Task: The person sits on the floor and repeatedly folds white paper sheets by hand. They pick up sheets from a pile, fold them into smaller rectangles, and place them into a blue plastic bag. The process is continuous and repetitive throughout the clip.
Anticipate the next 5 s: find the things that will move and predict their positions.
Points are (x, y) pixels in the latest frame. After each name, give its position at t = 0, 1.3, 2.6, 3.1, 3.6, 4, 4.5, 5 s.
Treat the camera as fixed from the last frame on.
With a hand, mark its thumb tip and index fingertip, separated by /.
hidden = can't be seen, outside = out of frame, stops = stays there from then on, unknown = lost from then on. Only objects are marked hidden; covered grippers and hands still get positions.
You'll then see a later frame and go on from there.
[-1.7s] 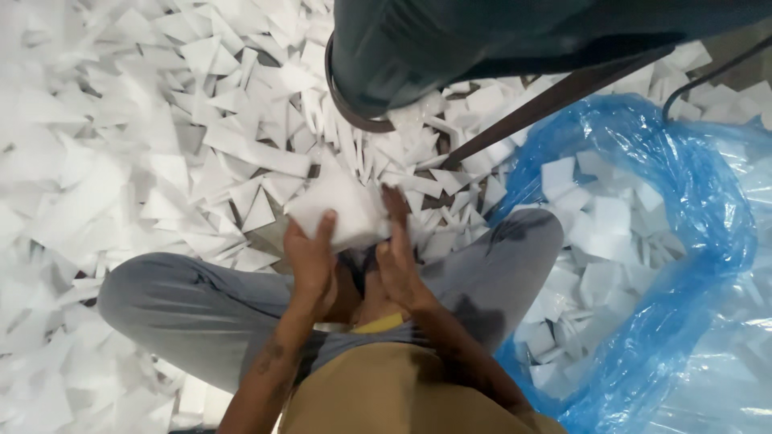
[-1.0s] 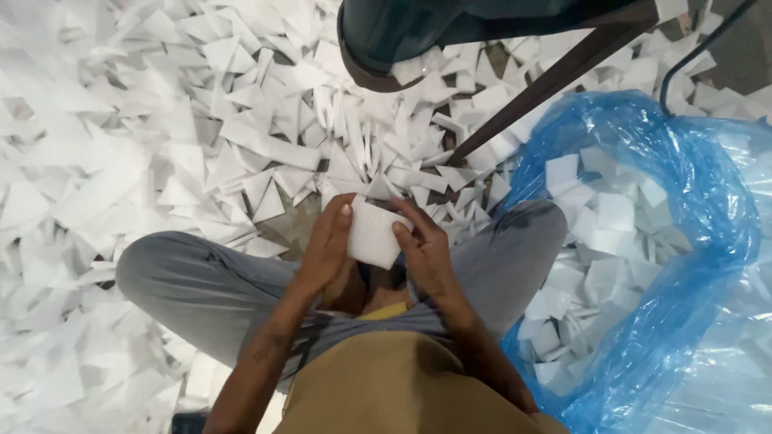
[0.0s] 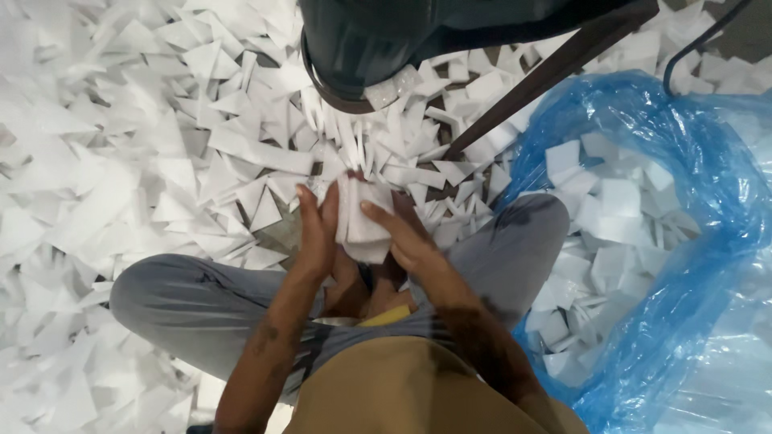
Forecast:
white foam piece stack: (365, 213) (385, 249) hidden hidden hidden hidden hidden hidden
white foam piece stack: hidden hidden hidden (598, 260) (483, 249) (480, 259) (440, 243) (400, 260)
left hand: (300, 186)/(349, 175) (340, 204)/(373, 214) (375, 199)/(362, 192) (373, 201)/(367, 197) (281, 167)/(283, 159) (366, 180)/(348, 149) (338, 179)/(338, 190) (353, 220)/(386, 205)
right hand: (366, 205)/(362, 185) (410, 242)/(408, 214) (587, 244)/(602, 232) (597, 267)/(631, 261) (482, 249)/(510, 217) (481, 257)/(501, 234) (443, 242)/(463, 209) (404, 258)/(440, 214)

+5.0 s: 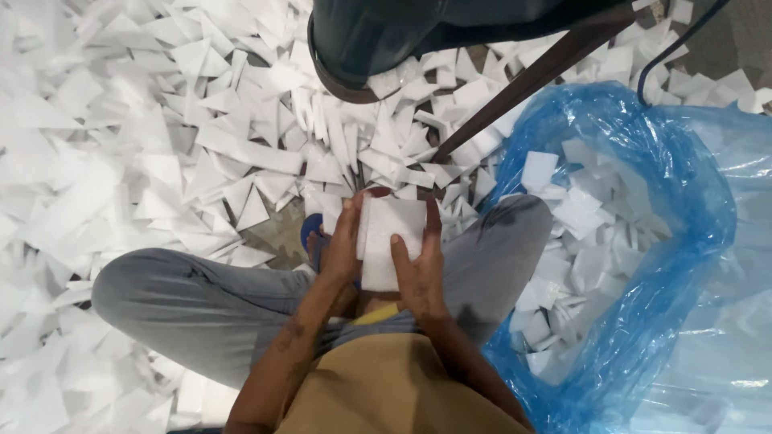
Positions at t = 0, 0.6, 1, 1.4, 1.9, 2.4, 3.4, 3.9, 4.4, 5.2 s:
white foam piece stack: (392, 241) (386, 242) (360, 162) (356, 159) (371, 207) (363, 252) (351, 216) (307, 106) (341, 201) hidden
left hand: (347, 203)/(378, 191) (323, 194)/(378, 179) (287, 102)/(352, 90) (287, 102)/(339, 79) (318, 225)/(314, 179) (352, 261)/(356, 240) (354, 215)/(354, 206) (314, 95)/(313, 83) (346, 196)/(341, 192) (359, 251)/(357, 231)
right hand: (396, 238)/(430, 196) (387, 226)/(410, 191) (365, 145)/(375, 121) (365, 133)/(399, 103) (396, 206)/(416, 175) (386, 245)/(397, 198) (421, 214)/(378, 186) (350, 122)/(365, 91) (410, 188)/(380, 162) outside

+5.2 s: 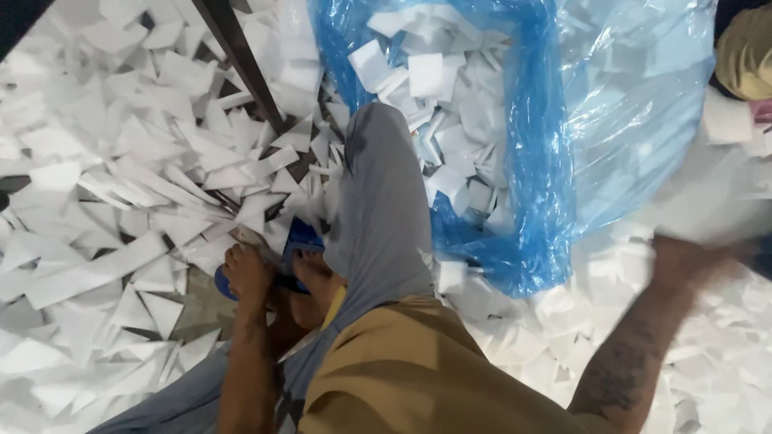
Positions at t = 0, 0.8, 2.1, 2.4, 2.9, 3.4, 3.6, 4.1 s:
white foam piece stack: hidden hidden (476, 107) (427, 156) (264, 276) (247, 304) (252, 303) (160, 260)
white foam triangle: hidden (244, 266) (270, 294) (287, 294) hidden hidden hidden hidden
left hand: (264, 258)/(247, 243) (221, 262)/(216, 256) (235, 263)/(245, 250) (252, 250)/(273, 243) (217, 263)/(244, 246) (137, 316)/(180, 251) (117, 324)/(158, 250) outside/(20, 196)
right hand: (700, 265)/(650, 225) (459, 114)/(483, 105) (477, 124)/(479, 112) (450, 123)/(440, 111) (283, 295)/(261, 236) (263, 313)/(245, 245) (260, 301)/(244, 239) (158, 246)/(141, 195)

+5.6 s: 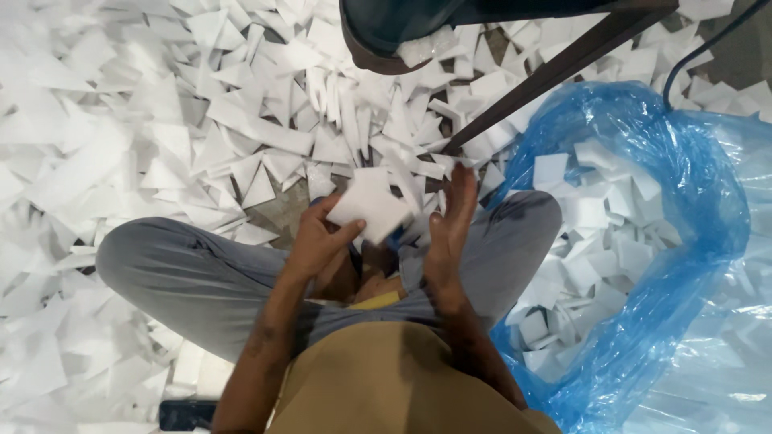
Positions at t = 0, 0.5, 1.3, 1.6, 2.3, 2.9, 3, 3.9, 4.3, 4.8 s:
white foam piece stack: (372, 205) (362, 211) (340, 114) (328, 68) (379, 211) hidden hidden hidden hidden hidden
white foam piece stack: hidden hidden hidden hidden hidden hidden hidden hidden (611, 261) (437, 224)
left hand: (361, 222)/(361, 204) (366, 203)/(365, 197) (343, 89)/(342, 90) (334, 39)/(331, 38) (363, 188)/(364, 186) (376, 222)/(367, 216) (374, 224)/(363, 217) (365, 150)/(348, 144) (367, 188)/(372, 165) (379, 207)/(400, 197)
right hand: (434, 215)/(469, 173) (396, 221)/(401, 177) (436, 115)/(368, 86) (386, 91)/(388, 56) (405, 219)/(401, 204) outside/(761, 301) (657, 236)/(649, 228) (549, 328)/(571, 322) (618, 276)/(646, 275) (447, 239)/(476, 204)

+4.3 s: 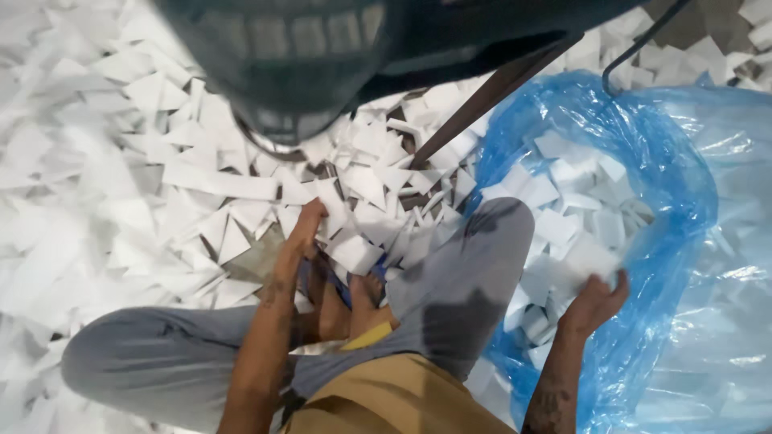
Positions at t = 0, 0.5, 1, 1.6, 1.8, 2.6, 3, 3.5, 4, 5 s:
white foam piece stack: (587, 260) (394, 280) (373, 285) (360, 289) (343, 276) (294, 192) (325, 248) (331, 266) (324, 294) (281, 224)
left hand: (331, 235)/(330, 211) (334, 272)/(357, 251) (336, 284)/(336, 255) (320, 290)/(326, 266) (310, 271)/(319, 250) (259, 180)/(260, 160) (282, 258)/(297, 236) (306, 277)/(309, 255) (326, 302)/(314, 276) (279, 226)/(270, 204)
right hand: (597, 276)/(625, 269) (407, 295)/(430, 252) (386, 311)/(413, 263) (368, 290)/(386, 243) (351, 272)/(362, 230) (319, 183)/(342, 147) (344, 251)/(361, 209) (376, 266)/(375, 239) (358, 303)/(359, 259) (350, 209)/(314, 183)

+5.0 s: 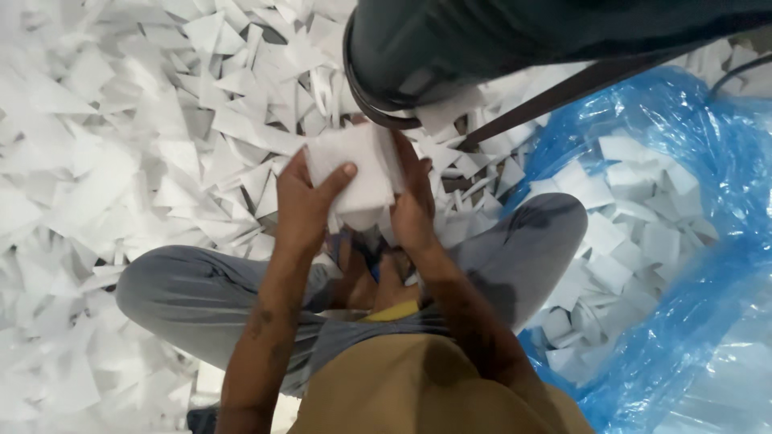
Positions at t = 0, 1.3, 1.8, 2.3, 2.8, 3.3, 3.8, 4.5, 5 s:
white foam piece stack: hidden (531, 253) (419, 220) (386, 226) (388, 252) (390, 255) (388, 228) (380, 154) (384, 236)
white foam triangle: hidden (357, 249) (357, 245) (340, 231) hidden hidden hidden hidden hidden
left hand: (352, 169)/(344, 146) (361, 212)/(370, 215) (350, 206)/(378, 208) (307, 194)/(350, 188) (331, 209)/(382, 203) (328, 210)/(379, 200) (311, 172)/(378, 150) (285, 71)/(361, 51) (317, 210)/(356, 169)
right hand: (428, 165)/(389, 132) (552, 268)/(555, 238) (430, 211)/(445, 190) (396, 224)/(407, 195) (402, 266)/(415, 225) (401, 269)/(422, 214) (392, 219)/(407, 177) (384, 126)/(415, 82) (396, 237)/(416, 194)

